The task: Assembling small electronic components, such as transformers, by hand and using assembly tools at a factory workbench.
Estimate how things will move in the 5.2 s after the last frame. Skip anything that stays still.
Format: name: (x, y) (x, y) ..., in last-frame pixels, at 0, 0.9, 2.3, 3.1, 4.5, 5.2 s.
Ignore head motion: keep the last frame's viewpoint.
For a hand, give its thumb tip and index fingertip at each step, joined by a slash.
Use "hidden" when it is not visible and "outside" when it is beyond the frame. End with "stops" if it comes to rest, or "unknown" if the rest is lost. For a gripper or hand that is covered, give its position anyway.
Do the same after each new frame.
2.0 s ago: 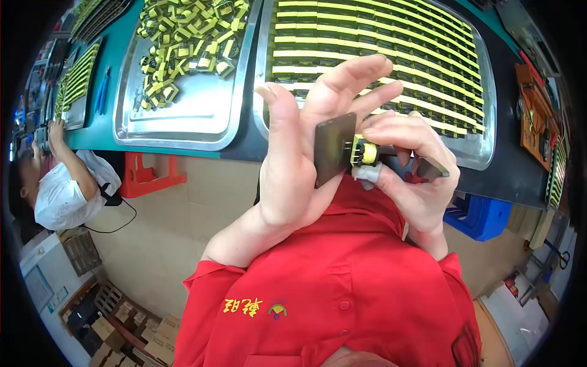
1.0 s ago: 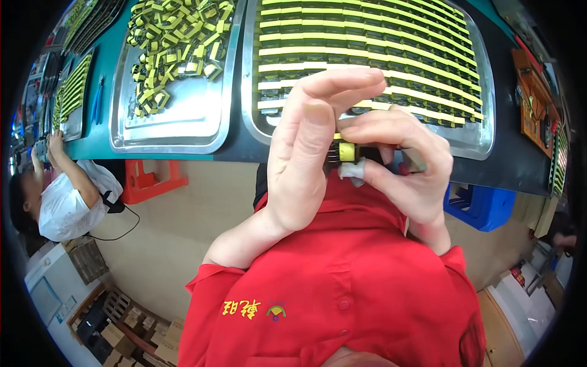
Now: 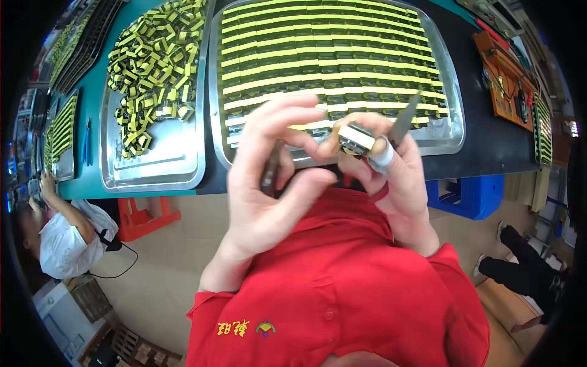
small yellow and black transformer: (356, 139) (315, 136) (319, 154) (327, 143) (301, 235) (320, 177)
dark flat rectangular plate: (271, 171) (279, 166) hidden hidden hidden (271, 187)
red-handled flat-nose pliers: (396, 133) (403, 145) (365, 146) (371, 142) (311, 160) (347, 146)
left hand: (317, 161)/(314, 114) (327, 151)/(305, 113) (304, 145)/(329, 127) (316, 133)/(342, 124) (307, 253)/(294, 228) (335, 200)/(317, 155)
right hand: (377, 145)/(338, 122) (375, 150)/(342, 128) (385, 140)/(356, 113) (388, 131)/(359, 107) (313, 237)/(253, 196) (333, 176)/(303, 168)

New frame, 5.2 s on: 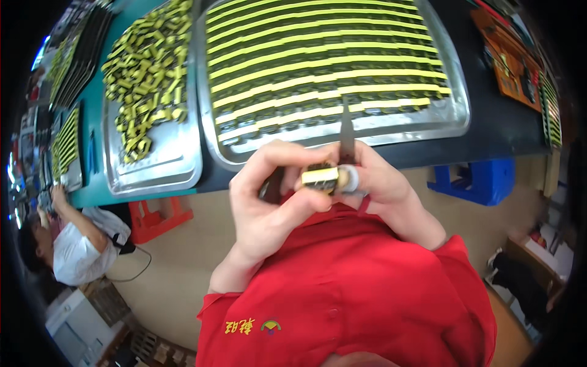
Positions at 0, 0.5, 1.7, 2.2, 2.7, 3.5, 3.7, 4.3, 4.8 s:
small yellow and black transformer: (320, 178) (337, 161) (345, 162) (342, 167) (336, 164) (308, 175) (304, 175) (288, 172) (294, 164)
dark flat rectangular plate: (271, 187) (291, 161) (301, 166) (294, 173) (299, 168) (265, 174) (263, 172) (267, 165) (270, 160)
red-handled flat-nose pliers: (348, 147) (359, 136) (412, 168) (407, 173) (401, 187) (361, 222) (352, 225) (326, 224) (335, 195)
left hand: (335, 201)/(317, 156) (338, 187)/(335, 136) (208, 113)/(327, 63) (184, 121)/(329, 65) (201, 109)/(313, 62) (176, 207)/(295, 69) (180, 210)/(301, 70) unknown
right hand: (334, 177)/(303, 168) (359, 155)/(312, 156) (355, 177)/(345, 145) (342, 185)/(341, 149) (340, 178)/(337, 144) (327, 180)/(307, 161) (327, 171)/(307, 155) (306, 171)/(288, 154) (313, 173)/(294, 146)

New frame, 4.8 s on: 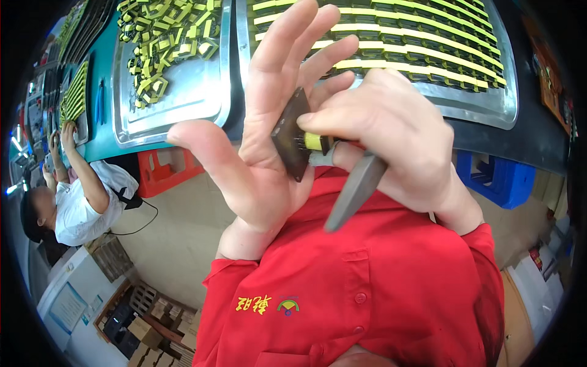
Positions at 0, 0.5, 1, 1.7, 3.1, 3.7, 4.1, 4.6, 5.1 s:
small yellow and black transformer: (315, 140) (382, 125) (326, 89) (355, 111) (370, 137) (374, 138) (367, 134) (367, 133) (367, 140)
dark flat rectangular plate: (293, 135) (259, 100) (279, 132) (312, 144) hidden hidden hidden hidden hidden
red-handled flat-nose pliers: (363, 178) (470, 146) (407, 132) (441, 135) (403, 125) (404, 130) (403, 130) (416, 132) (407, 135)
left hand: (232, 154)/(305, 22) (225, 92)/(255, 20) (338, 107)/(325, 57) (352, 112)/(364, 75) (347, 112)/(374, 106) (357, 120)/(377, 115) (343, 115)/(365, 110) (350, 119)/(372, 109) (360, 131)/(380, 118)
right hand: (336, 150)/(317, 119) (380, 156)/(379, 96) (393, 143)/(345, 145) (429, 116)/(415, 96) (407, 113)/(393, 79) (402, 106)/(387, 76) (408, 109)/(385, 76) (429, 121)/(400, 85) (416, 115)/(394, 82)

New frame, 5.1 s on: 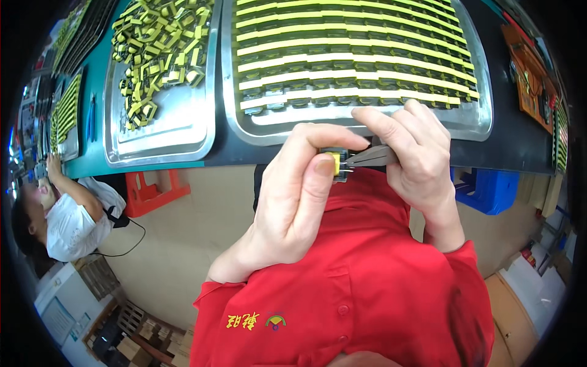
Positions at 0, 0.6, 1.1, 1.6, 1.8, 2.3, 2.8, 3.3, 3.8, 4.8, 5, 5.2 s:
small yellow and black transformer: (336, 164) (345, 152) (349, 160) (352, 172) (347, 176) (343, 171) (347, 173) (348, 175) (353, 179) (347, 176) (349, 177) (353, 178)
dark flat rectangular plate: hidden (289, 186) (295, 191) (297, 173) (296, 174) (297, 172) hidden hidden hidden hidden hidden hidden
red-handled flat-nose pliers: (379, 156) (401, 158) (388, 166) (400, 162) (395, 161) (394, 167) (379, 170) (374, 170) (382, 167) (390, 176) stops
left hand: (328, 158)/(350, 143) (345, 168)/(339, 124) (352, 175)/(351, 135) (362, 211)/(342, 137) (350, 211)/(342, 141) (338, 199)/(349, 137) (333, 160)/(354, 151) (332, 154)/(355, 150) (337, 163)/(363, 156) (336, 173)/(351, 151) (340, 174)/(353, 152) (345, 174)/(357, 153)
right hand: (388, 136)/(365, 108) (400, 152)/(380, 122) (404, 159)/(381, 130) (400, 169)/(378, 139) (401, 167)/(377, 139) (397, 171)/(375, 145) (391, 154)/(374, 126) (389, 145)/(369, 112) (381, 141)/(370, 111) (394, 158)/(378, 135) stops

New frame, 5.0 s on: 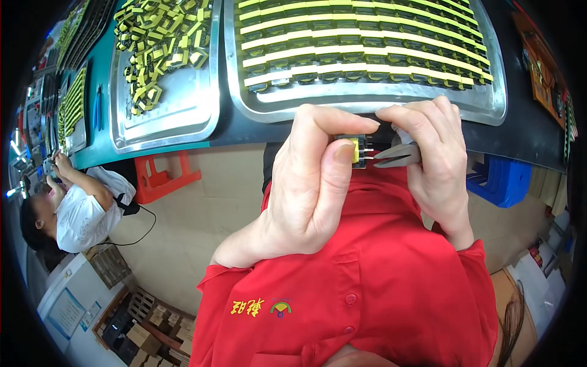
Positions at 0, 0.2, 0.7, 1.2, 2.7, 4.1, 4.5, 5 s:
small yellow and black transformer: (356, 151) (360, 153) (350, 156) (357, 136) (375, 137) (337, 157) (323, 150) (324, 145)
dark flat rectangular plate: hidden hidden hidden (302, 171) (306, 149) (289, 149) (282, 148) (305, 137)
red-handled flat-nose pliers: (404, 155) (402, 154) (392, 155) (405, 148) (422, 113) (390, 200) (398, 171) (372, 165)
left hand: (346, 146)/(360, 126) (351, 147)/(365, 128) (333, 148)/(354, 128) (361, 153)/(351, 104) (374, 174)/(363, 89) (171, 154)/(317, 26) (183, 140)/(305, 25) (200, 115)/(305, 26)
right hand: (410, 139)/(389, 112) (409, 138)/(390, 110) (407, 141)/(378, 111) (412, 140)/(393, 111) (400, 136)/(355, 108) (353, 161)/(338, 136) (333, 161)/(327, 124) (336, 160)/(328, 127)

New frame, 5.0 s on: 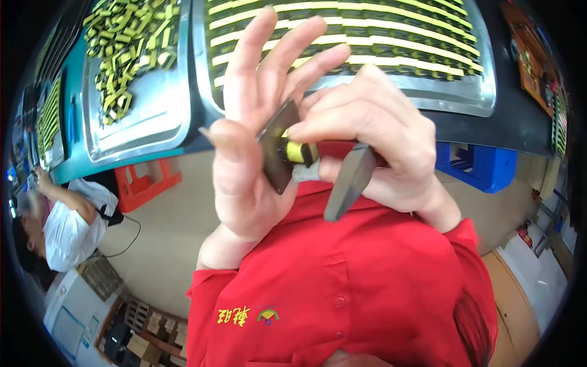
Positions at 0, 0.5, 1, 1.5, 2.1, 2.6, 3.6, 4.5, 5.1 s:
small yellow and black transformer: (301, 150) (405, 127) (425, 134) (466, 79) (462, 81) (465, 78) stops
dark flat rectangular plate: (279, 146) (251, 106) (348, 122) (333, 122) (327, 139) (326, 140) hidden (145, 114) hidden
red-handled flat-nose pliers: (356, 170) (463, 183) (479, 122) (482, 93) (481, 95) (478, 94) (472, 117) (430, 128) (277, 183)
small yellow and black transformer: hidden hidden hidden hidden hidden hidden (127, 101) (154, 92) (203, 129)
small yellow and black transformer: hidden hidden hidden hidden hidden hidden hidden (151, 81) (211, 101)
left hand: (153, 135)/(277, 16) (208, 89)/(274, 56) (411, 161)/(370, 52) (384, 132)/(381, 87) (379, 140)/(387, 109) (372, 142)/(382, 115) (143, 102)/(108, 91) (163, 94)/(144, 90) (175, 85)/(176, 62)
right hand: (316, 164)/(305, 130) (382, 139)/(394, 113) (416, 139)/(430, 104) (477, 95)/(478, 70) (475, 99)/(475, 73) (472, 94)/(472, 69) (454, 97)/(444, 85) (408, 116)/(392, 103) (290, 180)/(227, 156)

